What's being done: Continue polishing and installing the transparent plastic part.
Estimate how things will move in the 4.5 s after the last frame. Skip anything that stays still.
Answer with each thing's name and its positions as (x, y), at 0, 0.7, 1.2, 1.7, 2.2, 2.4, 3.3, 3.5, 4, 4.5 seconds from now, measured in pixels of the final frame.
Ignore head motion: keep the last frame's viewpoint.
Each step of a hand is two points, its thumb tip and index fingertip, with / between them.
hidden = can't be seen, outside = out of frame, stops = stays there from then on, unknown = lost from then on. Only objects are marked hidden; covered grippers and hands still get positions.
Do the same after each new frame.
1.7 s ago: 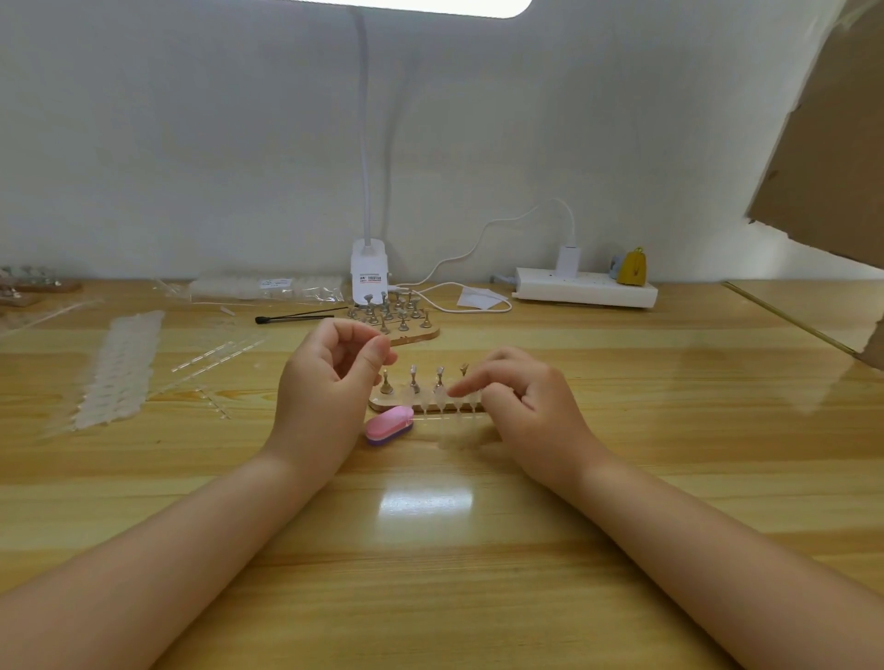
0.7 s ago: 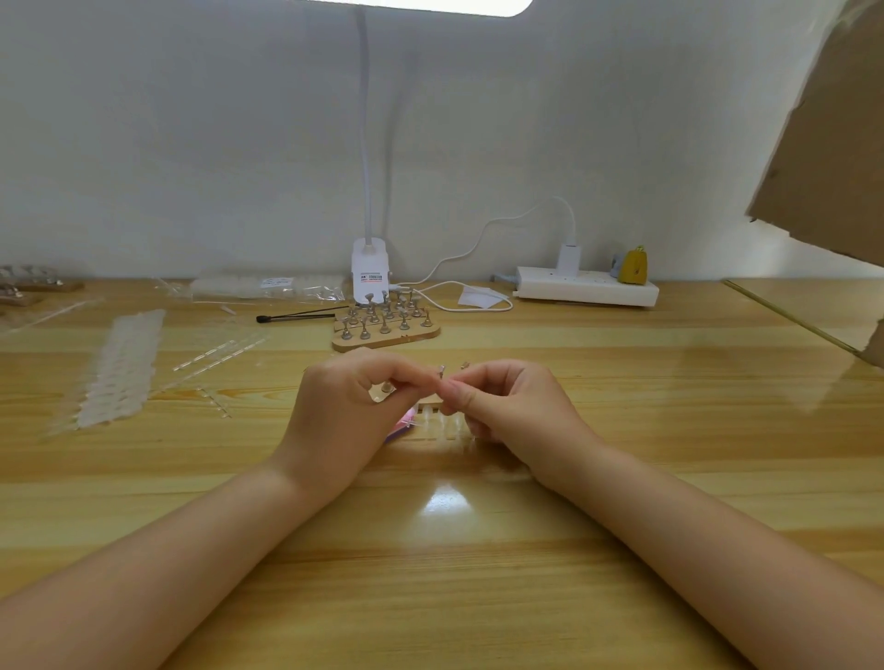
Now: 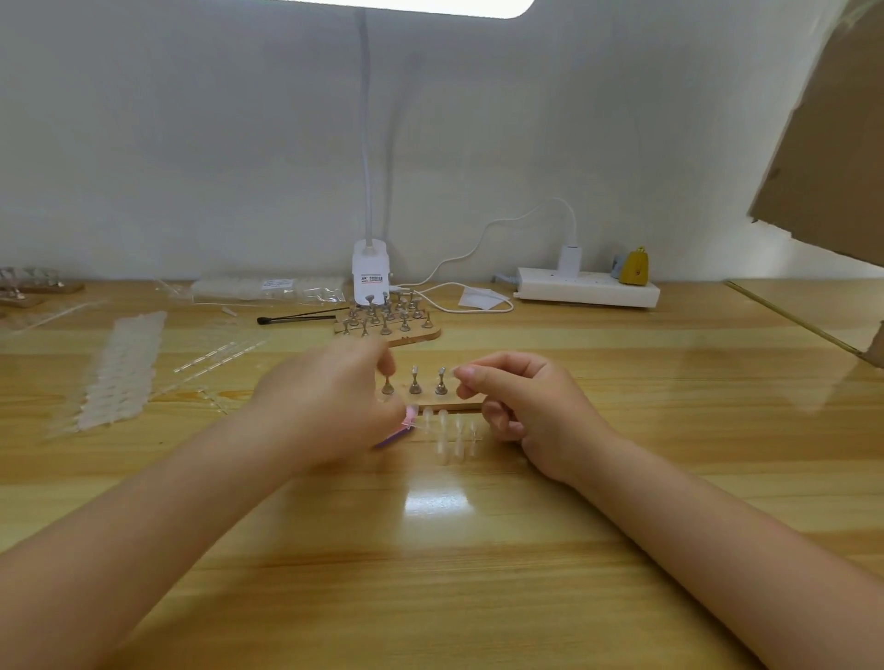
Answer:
pink and purple nail buffer: (402, 426) (421, 345) (458, 374) (462, 369) (469, 376) (467, 376) (455, 366) (435, 367) (465, 372) (460, 361)
left hand: (408, 389)/(395, 366) (432, 335)/(423, 328) (439, 375)/(462, 350) (438, 374)/(464, 345) (448, 379)/(468, 349) (458, 378)/(455, 350) (447, 379)/(454, 341) (434, 374)/(442, 344) (441, 387)/(457, 359) (439, 373)/(453, 343)

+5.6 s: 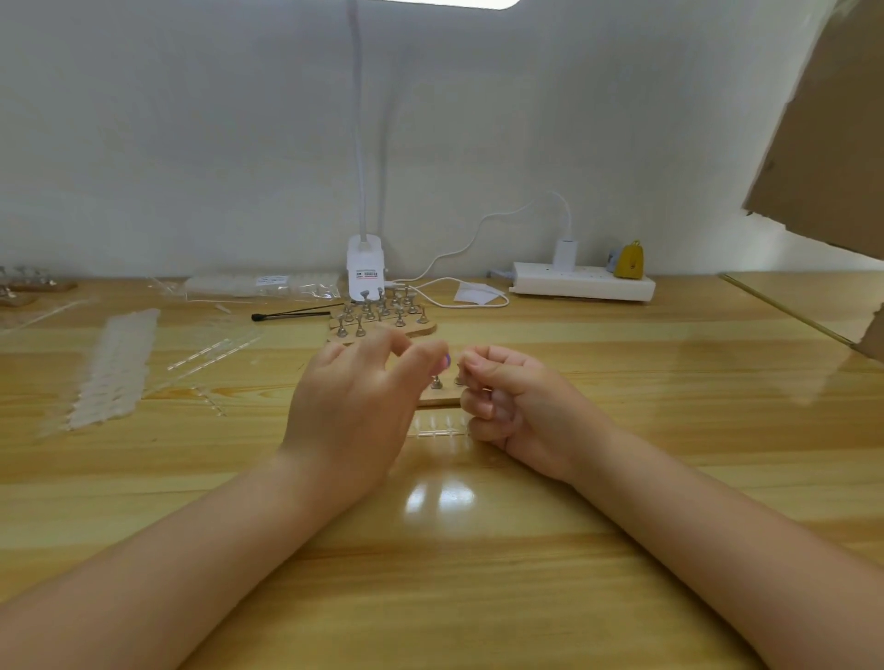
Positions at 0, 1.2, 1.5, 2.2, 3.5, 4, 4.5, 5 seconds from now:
pink and purple nail buffer: (442, 363) (432, 360) (434, 359) (413, 350) (431, 367) (449, 369) (457, 362) (436, 363)
clear plastic nail tip: (460, 362) (459, 361) (459, 360) (458, 361) (443, 375) (449, 369) (456, 362) (462, 355)
left hand: (421, 375)/(439, 350) (423, 367)/(437, 343) (412, 370)/(432, 342) (411, 365)/(412, 334) (428, 369)/(433, 341) (432, 372)/(449, 345) (435, 365)/(454, 334) (413, 369)/(445, 335)
right hand: (455, 366)/(456, 368) (458, 368)/(462, 371) (458, 371)/(458, 373) (460, 369)/(456, 372) (446, 376)/(437, 379) (458, 355)/(450, 378) stops

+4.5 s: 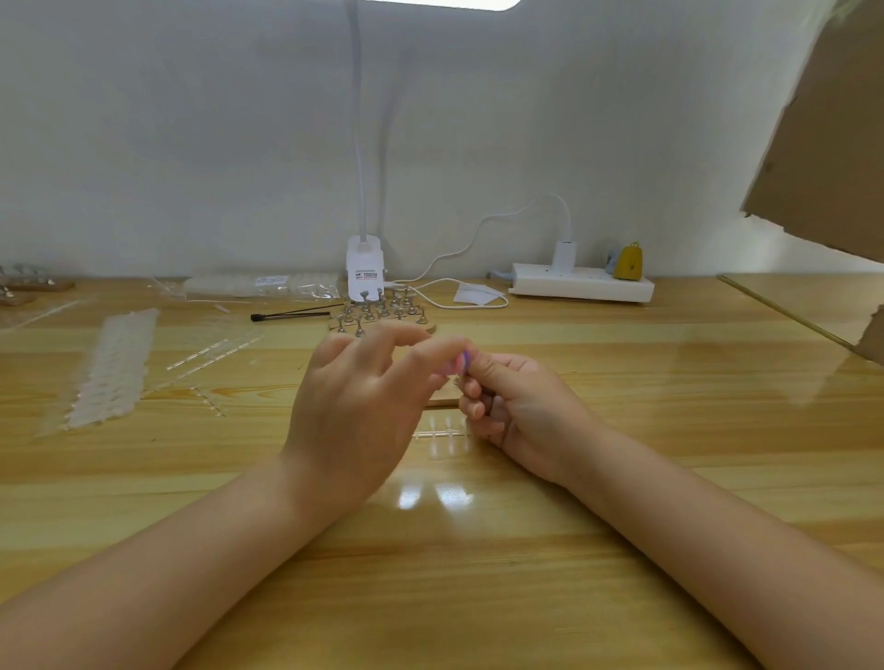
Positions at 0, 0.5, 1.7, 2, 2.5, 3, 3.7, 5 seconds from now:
pink and purple nail buffer: (457, 363) (436, 364) (467, 380) (477, 388) (448, 356) (430, 401) (426, 425) (426, 425)
oblong wooden base with a row of pegs: (441, 399) (441, 399) (441, 399) (441, 399) (441, 399) (458, 394) (446, 396) (446, 396)
clear plastic nail tip: (456, 363) (462, 356) hidden hidden (461, 351) (470, 352) (447, 378) hidden
left hand: (435, 366)/(454, 335) (413, 370)/(445, 335) (443, 379)/(478, 361) (451, 381)/(483, 361) (432, 358)/(451, 328) (427, 400)/(435, 375) (458, 397)/(458, 380) (405, 360)/(401, 360)
right hand: (459, 352)/(459, 379) (458, 349)/(455, 377) (452, 350)/(439, 374) (460, 347)/(458, 382) (456, 349)/(457, 381) (474, 335)/(464, 362) (446, 360)/(456, 396) (470, 363)/(480, 377)

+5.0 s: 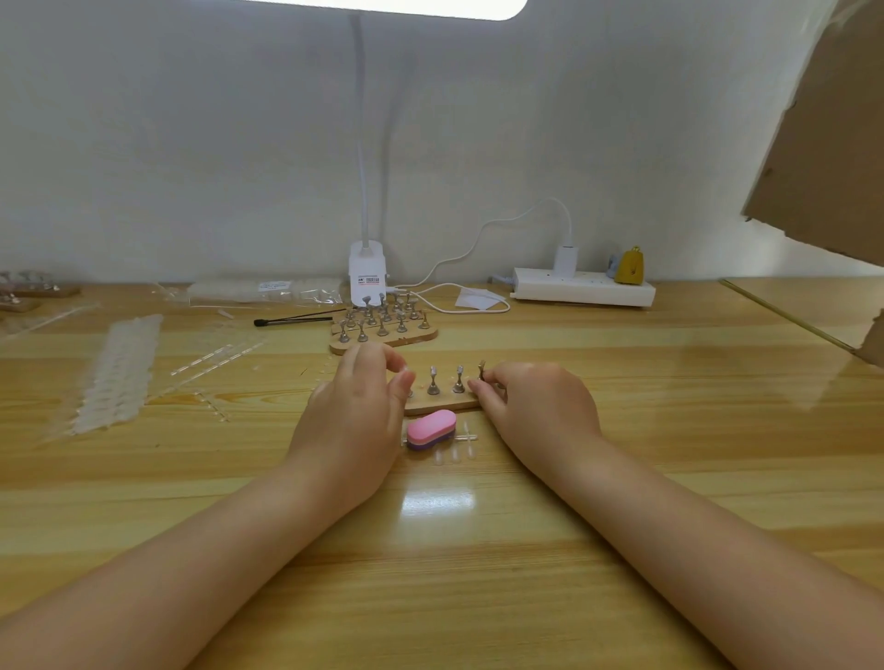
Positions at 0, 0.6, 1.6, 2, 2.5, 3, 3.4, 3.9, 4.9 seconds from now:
clear plastic strip of nail tips: (454, 441) (454, 441) (454, 441) (454, 441) (454, 441) (454, 441) (454, 441) (454, 441) (435, 419)
small metal nail tip holder: (482, 376) (481, 372) (446, 383) (447, 384) (450, 389) (474, 372) (483, 382) (483, 374) (483, 374)
clear plastic nail tip: hidden hidden (437, 374) (440, 374) (444, 379) (474, 360) (481, 372) stops
left hand: (407, 365)/(403, 365) (405, 365)/(400, 363) (439, 383)/(437, 366) (442, 382)/(445, 358) (443, 383)/(443, 383) (421, 357)/(434, 334) (419, 375)/(440, 359) (445, 425)/(447, 420) (461, 447)/(446, 396)
right hand: (472, 368)/(481, 382) (477, 374)/(476, 377) (449, 384)/(436, 380) (452, 384)/(441, 376) (447, 393)/(442, 371) (466, 368)/(466, 379) (475, 374)/(479, 389) (481, 382)/(493, 405) (447, 427)/(455, 392)

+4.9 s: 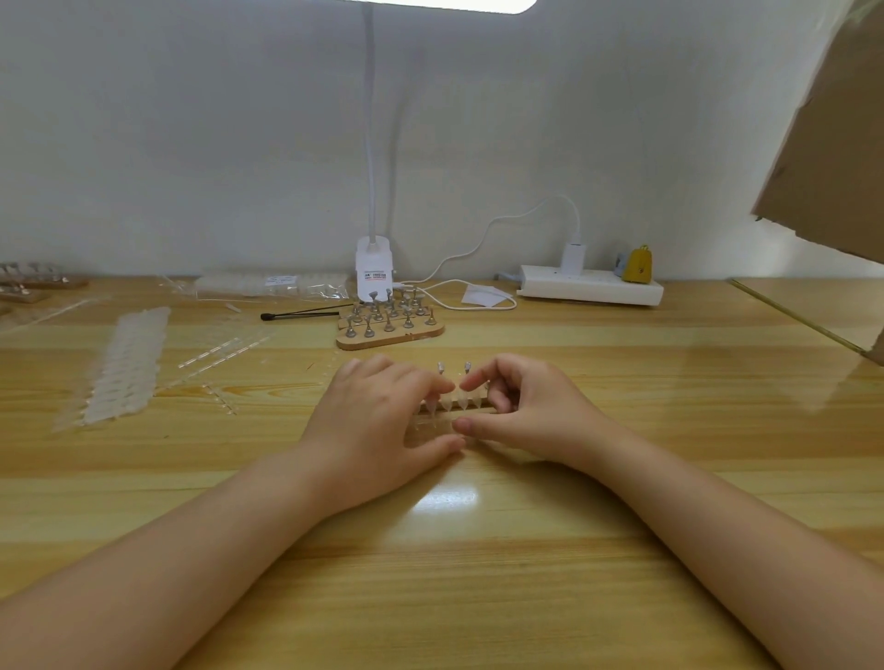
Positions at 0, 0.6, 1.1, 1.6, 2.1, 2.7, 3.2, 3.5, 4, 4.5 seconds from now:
pink and purple nail buffer: hidden hidden hidden hidden hidden hidden hidden hidden (412, 346) (467, 371)
clear plastic strip of nail tips: (445, 414) (456, 413) (448, 402) (445, 406) (457, 410) (435, 431) (449, 431) stops
clear plastic nail tip: hidden hidden hidden (457, 402) (455, 400) (443, 380) (439, 391) (445, 372) (455, 369) hidden
left hand: (469, 443)/(453, 392) (455, 426)/(444, 418) (453, 398)/(449, 371) (458, 405)/(448, 399) (457, 400)/(452, 404) (443, 391)/(439, 379) (454, 403)/(443, 382) (445, 401)/(417, 349) (420, 339)/(420, 313) (455, 375)/(473, 349)
right hand: (453, 423)/(462, 388) (460, 403)/(459, 415) (454, 399)/(461, 416) (456, 415)/(461, 424) (457, 408)/(452, 416) (448, 413)/(452, 427) (437, 392)/(436, 394) (446, 372)/(454, 385) (457, 368)/(458, 379) (459, 367)/(460, 383)

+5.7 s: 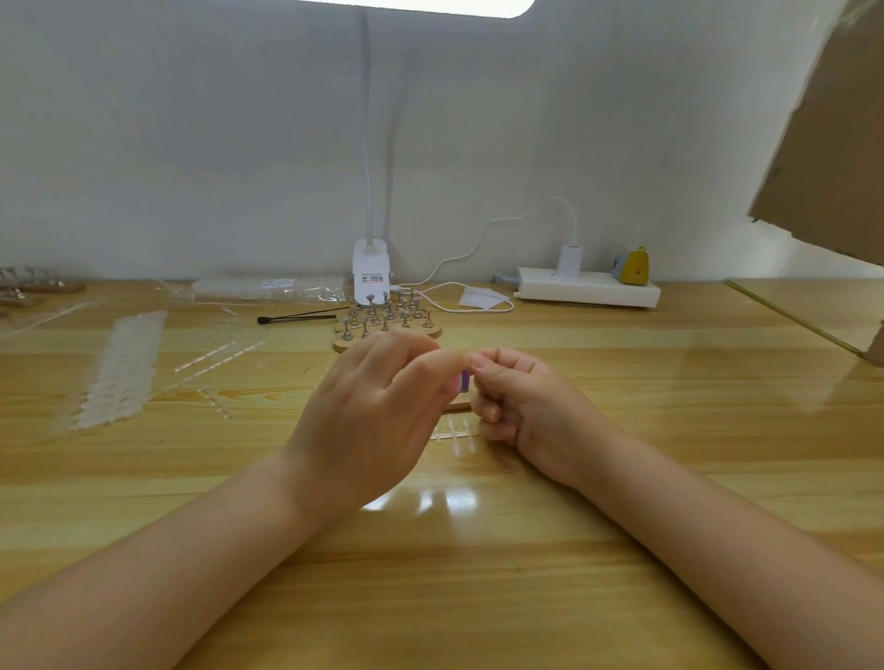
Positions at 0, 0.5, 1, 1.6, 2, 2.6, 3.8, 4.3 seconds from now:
pink and purple nail buffer: (460, 381) (460, 377) (447, 354) (472, 376) (436, 363) (461, 369) (440, 372) (444, 374)
left hand: (449, 379)/(461, 354) (444, 384)/(461, 357) (441, 368)/(452, 332) (455, 371)/(466, 351) (409, 375)/(453, 356) (457, 376)/(458, 344) (452, 376)/(432, 357) (453, 374)/(435, 357)

